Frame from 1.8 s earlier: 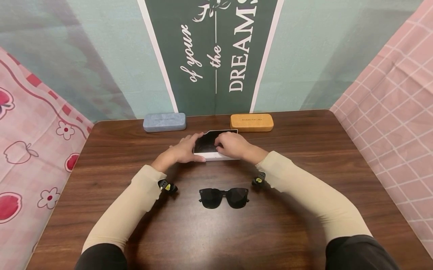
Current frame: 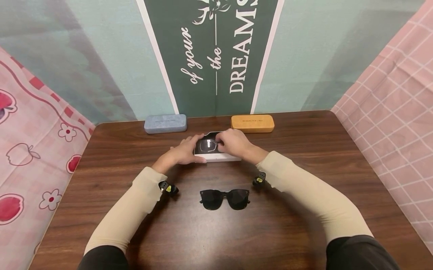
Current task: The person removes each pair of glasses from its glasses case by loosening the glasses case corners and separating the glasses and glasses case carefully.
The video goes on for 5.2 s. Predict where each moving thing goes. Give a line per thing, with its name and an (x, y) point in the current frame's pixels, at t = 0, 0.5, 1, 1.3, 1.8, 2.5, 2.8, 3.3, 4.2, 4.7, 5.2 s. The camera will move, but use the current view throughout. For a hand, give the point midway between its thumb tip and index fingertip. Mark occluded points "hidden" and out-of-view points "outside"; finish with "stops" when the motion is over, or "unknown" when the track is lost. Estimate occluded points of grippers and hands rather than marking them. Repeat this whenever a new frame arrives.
brown sunglasses: (213, 146) (214, 143) (215, 144) (218, 147) (227, 148) (257, 157) (266, 170) (276, 182) (276, 193) stops
right hand: (225, 146) (225, 143) (226, 143) (229, 146) (239, 146) (269, 157) (281, 168) (290, 180) (287, 190) stops

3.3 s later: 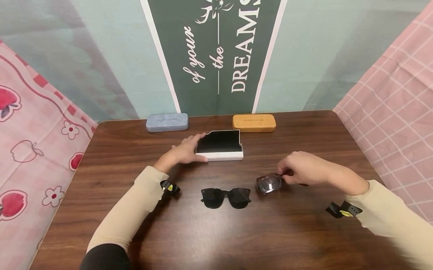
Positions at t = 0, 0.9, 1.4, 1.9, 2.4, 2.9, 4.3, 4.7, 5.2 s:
brown sunglasses: (277, 181) (277, 192) (277, 192) (279, 194) (282, 195) stops
right hand: (291, 180) (288, 190) (288, 190) (290, 192) (292, 193) (293, 193) (271, 159) (262, 147) (252, 140)

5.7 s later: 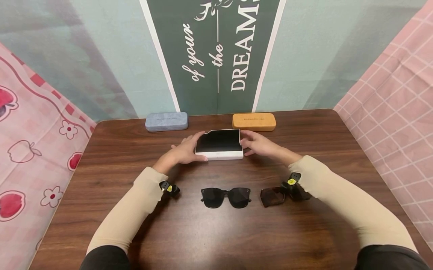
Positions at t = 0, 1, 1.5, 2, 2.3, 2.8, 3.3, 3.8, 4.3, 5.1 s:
right hand: (246, 137) (244, 134) (244, 134) (243, 134) (242, 137) (242, 143) (241, 147) (241, 147) (241, 148) (239, 150)

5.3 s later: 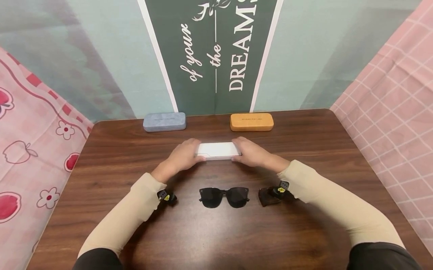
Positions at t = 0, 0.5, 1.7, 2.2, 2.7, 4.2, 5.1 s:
white glasses case: (218, 151) (219, 150) (220, 150) (224, 149) (230, 147) (257, 139) (257, 139)
left hand: (207, 151) (210, 151) (209, 150) (213, 150) (221, 149) (247, 141) (248, 142)
right hand: (236, 150) (237, 150) (237, 149) (241, 147) (248, 144) (275, 137) (275, 138)

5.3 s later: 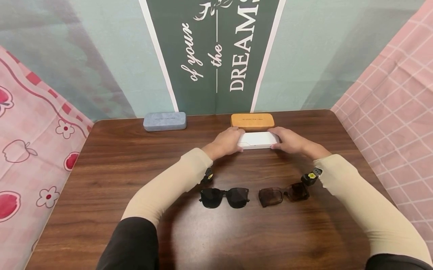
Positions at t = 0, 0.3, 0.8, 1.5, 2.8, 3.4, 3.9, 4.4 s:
left hand: (248, 142) (248, 142) (249, 141) (246, 137) (214, 122) (197, 116) (177, 114) (158, 114)
right hand: (275, 138) (275, 138) (275, 138) (277, 136) (259, 126) (230, 123) (218, 121) (207, 119)

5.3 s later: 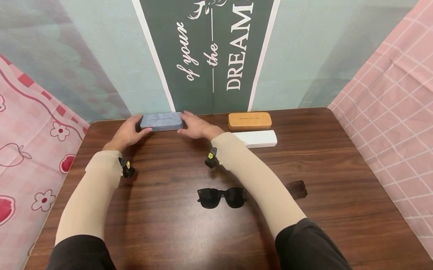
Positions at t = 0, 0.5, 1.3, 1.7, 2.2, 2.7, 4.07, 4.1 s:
blue glasses case: (162, 121) (160, 122) (162, 129) (163, 131) (165, 135) (174, 137) (191, 146) (191, 146)
left hand: (148, 121) (147, 121) (153, 128) (156, 130) (158, 134) (166, 136) (186, 150) (186, 150)
right hand: (181, 121) (179, 125) (182, 128) (184, 129) (186, 133) (194, 133) (216, 149) (216, 149)

